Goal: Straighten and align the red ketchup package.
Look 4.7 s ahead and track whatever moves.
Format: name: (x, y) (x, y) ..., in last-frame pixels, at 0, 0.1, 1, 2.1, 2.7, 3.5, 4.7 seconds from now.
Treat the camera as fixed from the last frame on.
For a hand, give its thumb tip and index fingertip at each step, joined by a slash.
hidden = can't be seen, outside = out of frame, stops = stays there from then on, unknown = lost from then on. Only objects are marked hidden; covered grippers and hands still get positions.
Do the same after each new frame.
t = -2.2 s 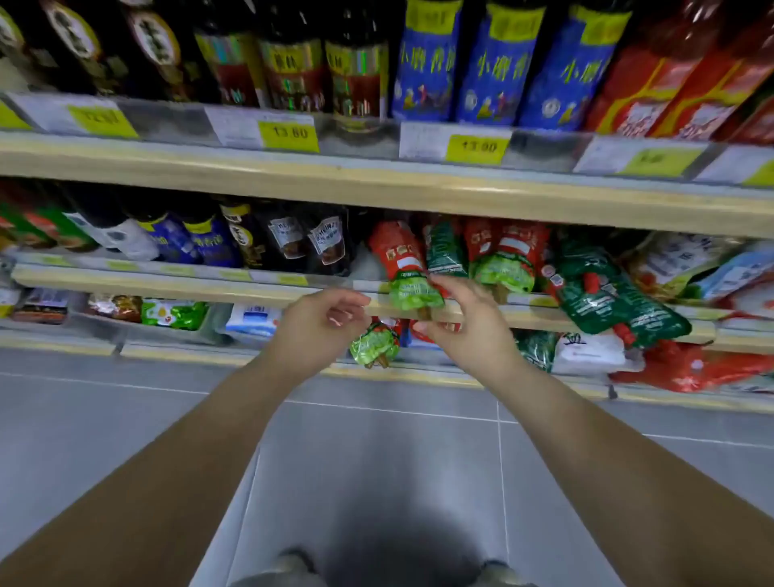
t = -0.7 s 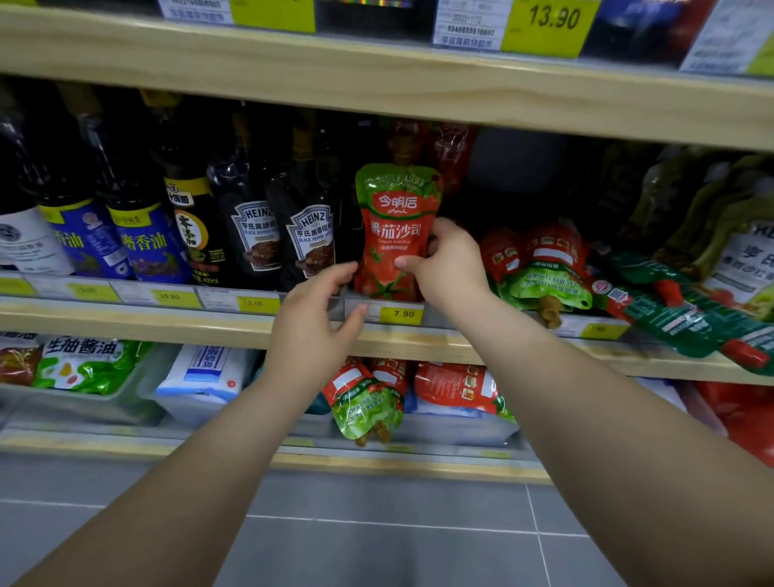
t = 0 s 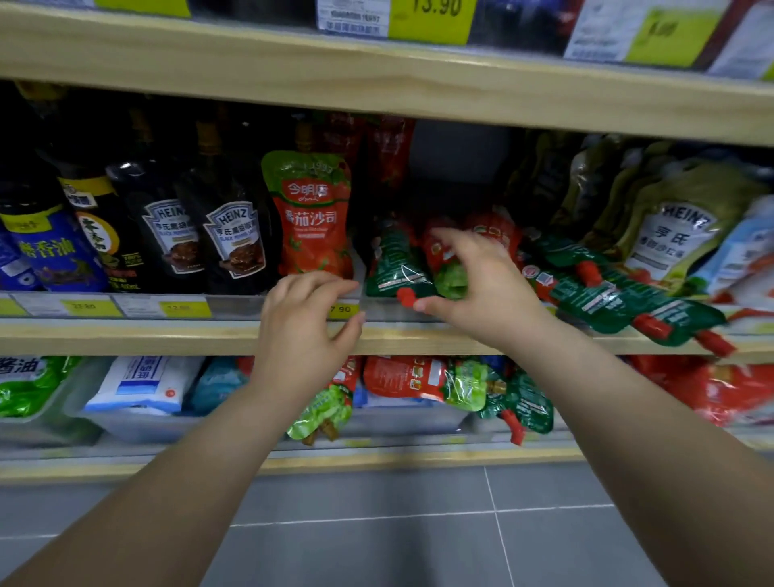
red ketchup pouch with light green top: (310, 215) (310, 215) (310, 215) hidden (311, 206) (316, 201) (309, 145)
red ketchup pouch with light green top: (493, 236) (493, 236) (490, 245) (329, 209) (211, 235) (234, 246) (316, 224)
dark green ketchup pouch with red cap: (394, 260) (394, 260) (394, 260) (394, 260) (394, 260) hidden (404, 249)
left hand: (359, 311)/(352, 284) (380, 309)/(373, 279) (507, 261)/(509, 205) (346, 254)/(319, 218) (243, 263)/(205, 226) (257, 268)/(223, 241) (387, 298)/(369, 235)
right hand: (413, 299)/(435, 226) (440, 322)/(449, 242) (525, 247)/(520, 226) (349, 259)/(362, 212) (326, 267)/(350, 164) (356, 244)/(348, 159) (425, 264)/(425, 246)

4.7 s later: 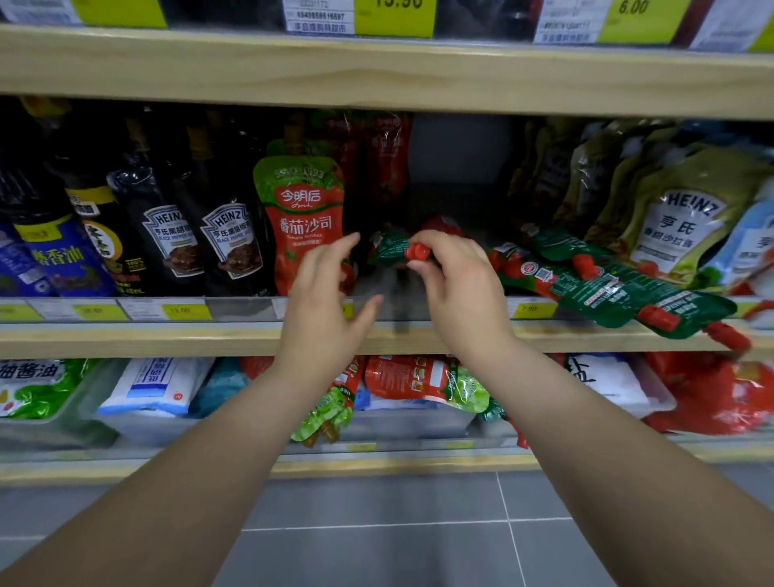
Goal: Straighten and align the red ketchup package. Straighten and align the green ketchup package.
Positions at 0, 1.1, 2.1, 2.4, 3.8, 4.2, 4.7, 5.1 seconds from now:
red ketchup pouch with light green top: (443, 228) (443, 228) (474, 247) (445, 248) (388, 209) (381, 211) stops
dark green ketchup pouch with red cap: (397, 247) (535, 213) (559, 239) (598, 253) (598, 253) (598, 253) (593, 250) (552, 258)
left hand: (377, 295)/(356, 233) (527, 241)/(530, 176) (472, 253)/(478, 240) (437, 224)/(442, 200) (310, 296)/(304, 295) (372, 295)/(364, 275) (495, 299)/(482, 258) (576, 294)/(552, 213)
right hand: (414, 260)/(414, 242) (562, 221)/(560, 185) (557, 237)/(556, 191) (443, 270)/(454, 212) (383, 246)/(403, 217) (458, 259)/(480, 199) (584, 277)/(557, 248) (619, 255)/(593, 233)

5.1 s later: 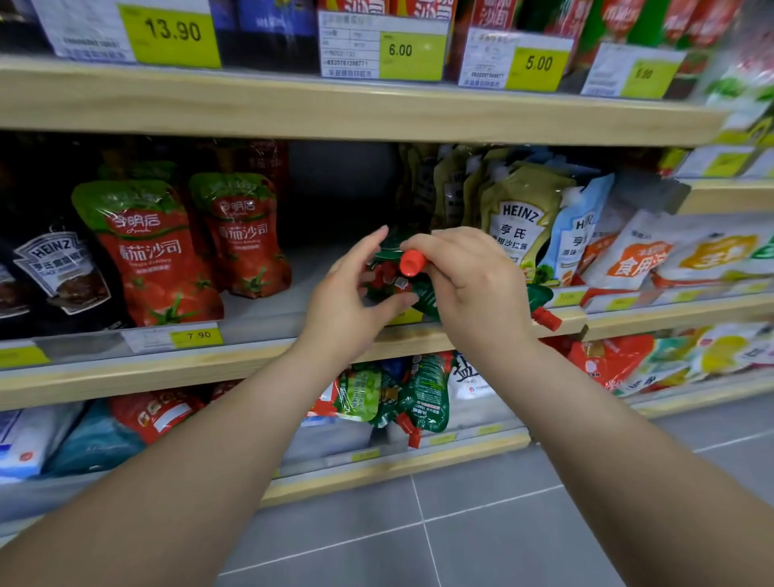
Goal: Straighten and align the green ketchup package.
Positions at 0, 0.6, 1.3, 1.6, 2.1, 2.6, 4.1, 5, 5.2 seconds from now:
dark green ketchup pouch with red cap: (399, 266) (347, 236) (315, 245) (328, 241) (323, 235) (321, 232) (330, 198) stops
dark green ketchup pouch with red cap: (450, 295) (450, 295) (450, 295) (450, 295) (450, 295) (390, 265) (414, 252) (305, 255) (299, 252)
left hand: (417, 297)/(389, 226) (346, 259)/(336, 238) (314, 270)/(291, 262) (328, 264)/(301, 257) (325, 281)/(307, 197) (325, 280)/(307, 222) (371, 271)/(358, 251) (293, 284)/(277, 255) (288, 286)/(270, 256)
right hand: (433, 260)/(411, 242) (364, 209)/(353, 172) (373, 316)/(382, 268) (384, 310)/(394, 266) (382, 313)/(392, 265) (384, 271)/(392, 237) (405, 310)/(411, 284) (317, 285)/(350, 214) (323, 289)/(340, 220)

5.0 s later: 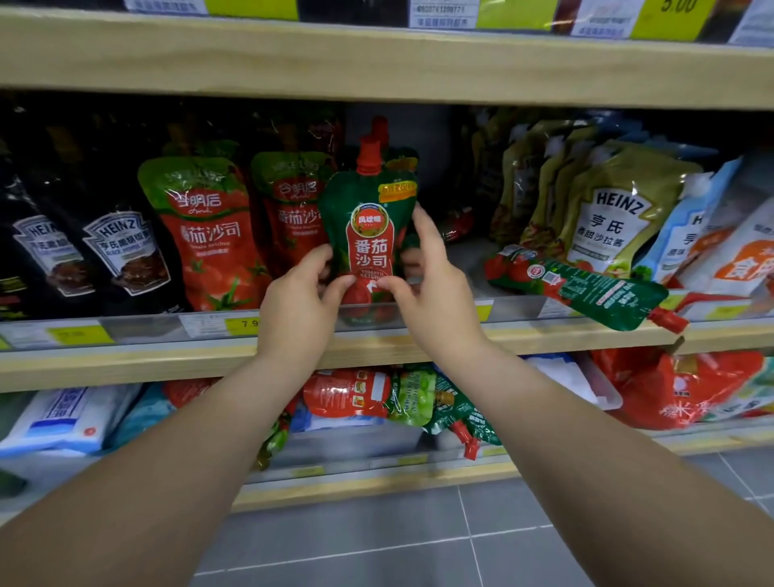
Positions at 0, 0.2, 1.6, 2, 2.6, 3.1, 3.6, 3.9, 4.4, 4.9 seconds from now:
dark green ketchup pouch with red cap: (451, 225) (451, 225) (460, 201) (474, 216) (460, 228) (453, 217) stops
dark green ketchup pouch with red cap: (587, 289) (587, 289) (587, 289) (587, 289) (587, 289) (587, 289) (587, 289) (547, 276) (561, 275) (545, 244)
left hand: (351, 274)/(334, 243) (346, 277)/(327, 244) (358, 285)/(325, 237) (398, 275)/(363, 230) (383, 283)/(321, 224) (381, 284)/(334, 226) (388, 279)/(352, 224) (446, 291)/(417, 242) (550, 297)/(532, 236) (522, 252)/(495, 249)
right hand: (377, 276)/(418, 199) (382, 281)/(406, 205) (459, 191)/(464, 190) (513, 174)/(505, 162) (443, 238)/(491, 195) (437, 254)/(473, 213) (477, 274)/(518, 224) (586, 301)/(556, 262) (608, 256)/(584, 253) (570, 256)/(632, 171)

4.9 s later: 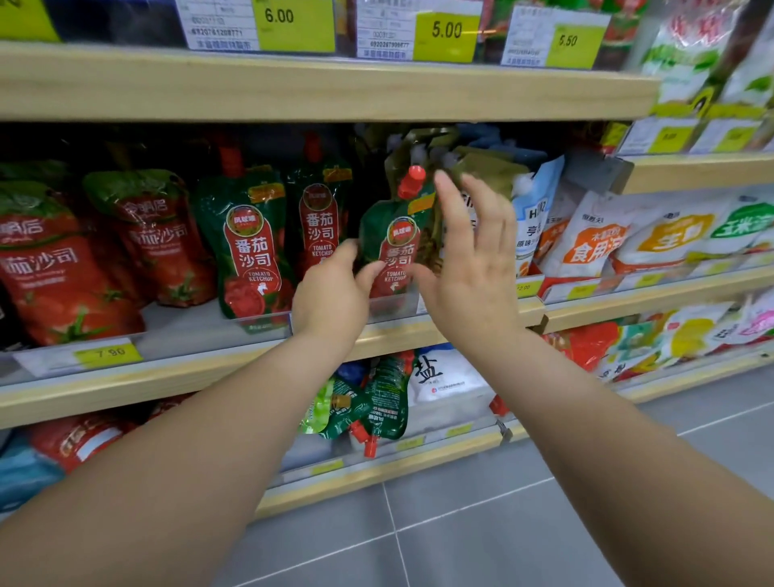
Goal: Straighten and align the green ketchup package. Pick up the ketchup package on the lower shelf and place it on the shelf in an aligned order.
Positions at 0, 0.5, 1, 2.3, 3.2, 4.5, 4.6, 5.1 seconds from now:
dark green ketchup pouch with red cap: (397, 246) (381, 234) (336, 237) stops
red ketchup pouch with light green top: (319, 408) (319, 408) (319, 408) (229, 429) (185, 438) (103, 262) (92, 266) (119, 254)
left hand: (381, 254)/(361, 253) (348, 280)/(343, 245) (269, 285)/(198, 233) (235, 452)/(226, 408) (246, 425)/(225, 387) (133, 281)/(89, 241) (137, 288)/(78, 234) (136, 319)/(125, 246)
right hand: (414, 255)/(442, 176) (365, 277)/(397, 228) (319, 279)/(360, 239) (305, 437)/(281, 382) (210, 365)/(216, 327) (163, 315)/(197, 245) (164, 313)/(187, 236) (178, 315)/(154, 242)

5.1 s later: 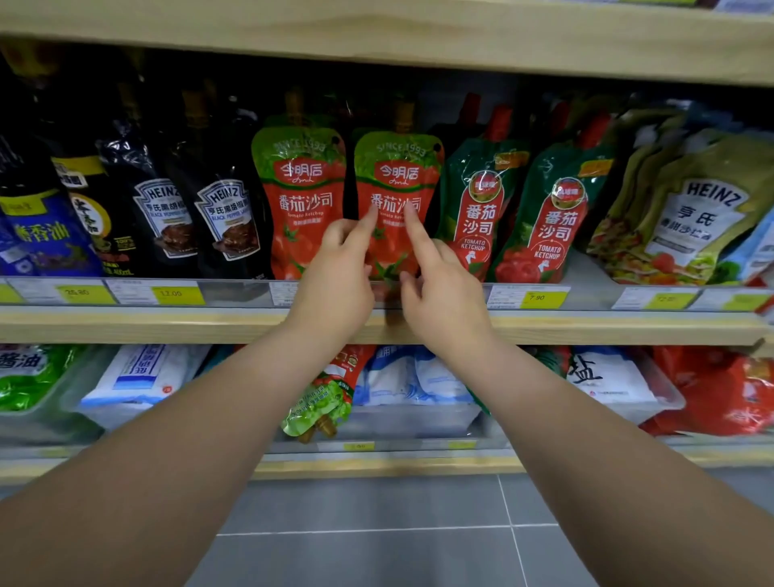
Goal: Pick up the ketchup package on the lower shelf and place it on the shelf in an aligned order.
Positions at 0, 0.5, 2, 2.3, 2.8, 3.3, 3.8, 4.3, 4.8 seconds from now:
red ketchup pouch with light green top: (312, 405) (312, 405) (259, 392) (260, 369) (336, 278) (372, 204) (366, 200) (377, 218) (385, 214)
left hand: (362, 267)/(371, 199) (367, 265)/(370, 201) (280, 395)/(273, 359) (281, 354)/(270, 337) (349, 268)/(338, 247) (307, 300)/(301, 273) (312, 304)/(304, 279) stops
right hand: (403, 270)/(408, 197) (391, 266)/(402, 188) (302, 381)/(287, 367) (302, 347)/(328, 282) (338, 351)/(382, 247) (374, 266)/(420, 170) (370, 260)/(413, 161) (382, 262)/(440, 175) (398, 264)/(415, 180)

